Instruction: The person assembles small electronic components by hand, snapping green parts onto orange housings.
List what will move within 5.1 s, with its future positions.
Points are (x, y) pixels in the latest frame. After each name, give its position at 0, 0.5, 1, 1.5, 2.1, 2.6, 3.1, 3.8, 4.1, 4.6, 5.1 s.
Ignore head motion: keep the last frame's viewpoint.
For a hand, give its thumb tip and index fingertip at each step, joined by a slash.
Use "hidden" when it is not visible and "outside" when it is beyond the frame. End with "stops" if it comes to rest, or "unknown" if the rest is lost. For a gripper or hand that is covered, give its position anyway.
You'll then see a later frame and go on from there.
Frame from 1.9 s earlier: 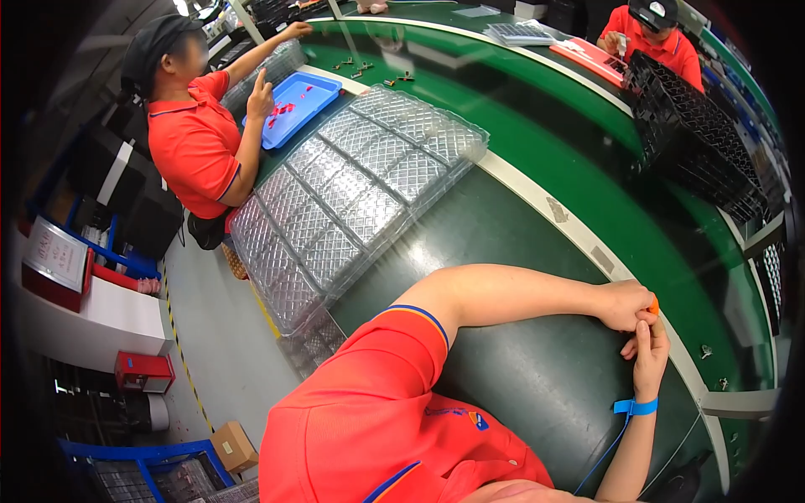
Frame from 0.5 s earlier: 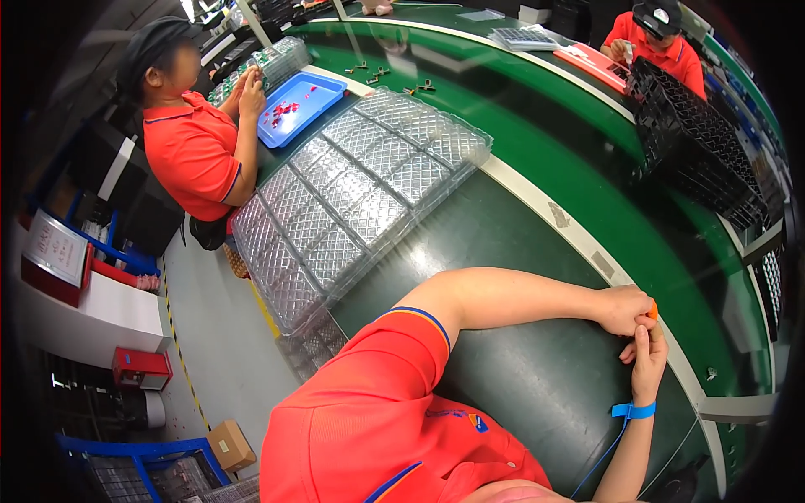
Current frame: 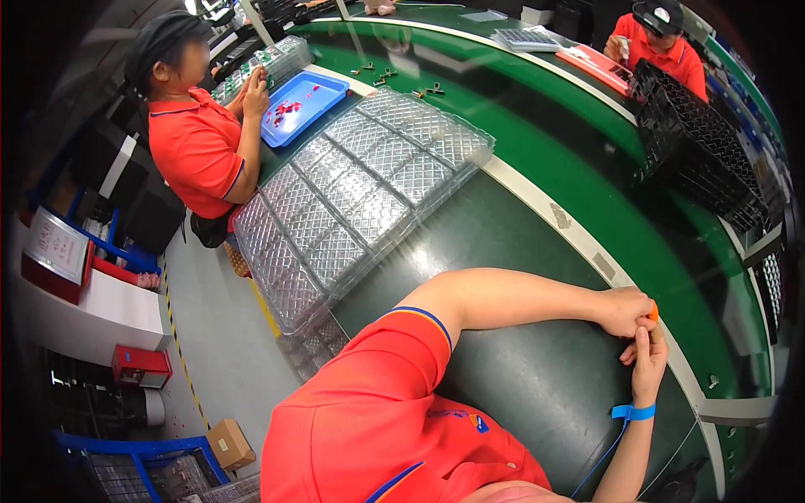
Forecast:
left hand: (640, 334)/(631, 325) (640, 333)/(634, 327) (651, 337)/(655, 311) (647, 321)/(645, 311) (662, 266)/(657, 265) (667, 274)/(661, 279) (656, 284)/(652, 288) (650, 303)/(648, 298) (648, 303)/(648, 297) unknown
right hand: (643, 327)/(635, 321) (643, 328)/(635, 322) (664, 328)/(658, 316) (656, 322)/(649, 319) (642, 322)/(640, 313) (639, 325)/(636, 318) (688, 324)/(671, 340) (691, 326)/(673, 346) (689, 324)/(667, 347) stops

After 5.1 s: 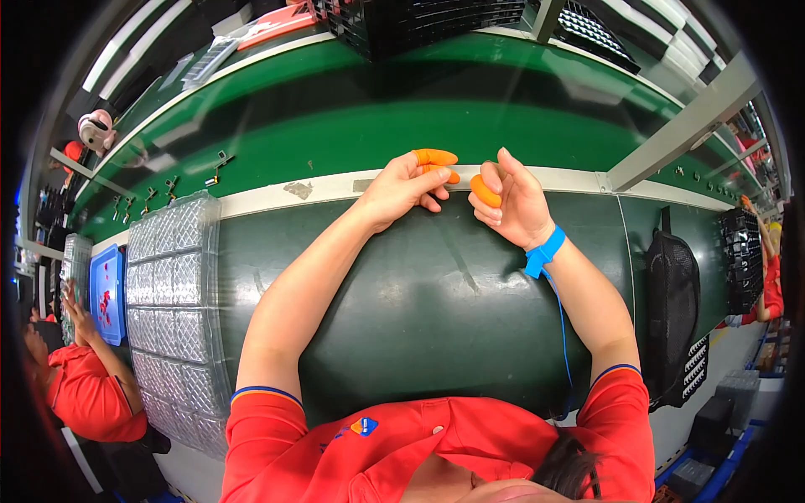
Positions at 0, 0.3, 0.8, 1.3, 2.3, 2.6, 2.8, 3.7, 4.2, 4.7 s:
small green circuit board with flex cable: (220, 166) (220, 166) (220, 166) (220, 166) (220, 166) (264, 145) (277, 145) (429, 148) (429, 183) (433, 187)
left hand: (448, 170)/(451, 161) (448, 170)/(451, 160) (450, 166)/(445, 135) (410, 120)/(428, 120) (357, 115)/(354, 107) (272, 145)/(263, 142) (280, 149)/(268, 141) (424, 152)/(431, 142) (429, 180)/(436, 174) (434, 183)/(442, 182)
right hand: (505, 147)/(503, 189) (504, 147)/(504, 191) (482, 164)/(467, 177) (461, 196)/(449, 181) (459, 189)/(452, 197) (452, 191)/(445, 197) (456, 188)/(447, 193) (459, 185)/(453, 176) (460, 191)/(458, 177) (462, 193)/(461, 183)

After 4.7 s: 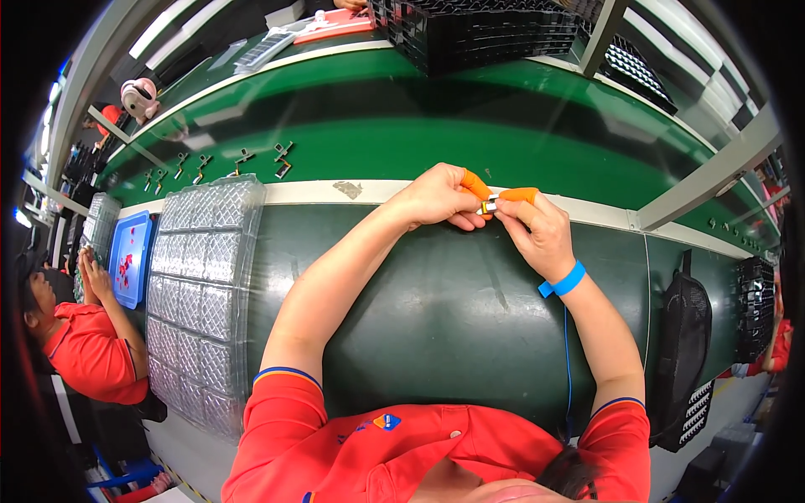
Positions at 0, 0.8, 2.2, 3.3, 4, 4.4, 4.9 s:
small green circuit board with flex cable: (488, 206) (504, 207) hidden (519, 164) stops
left hand: (480, 202)/(487, 202) (490, 215)/(487, 203) (482, 182)/(480, 163) (494, 155)/(502, 162) (429, 115)/(440, 163) (427, 115)/(439, 162) (470, 142)/(461, 168)
right hand: (505, 215)/(506, 206) (499, 214)/(499, 205) (539, 187)/(547, 214) (496, 221)/(490, 224) (501, 212)/(491, 225) stops

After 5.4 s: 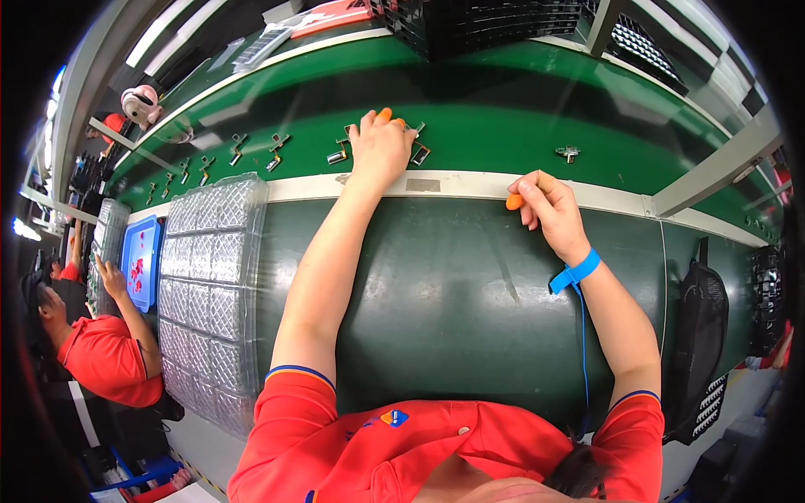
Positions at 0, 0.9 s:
small green circuit board with flex cable: (416, 141) (504, 161)
left hand: (410, 135)/(396, 128) (492, 151)/(498, 146)

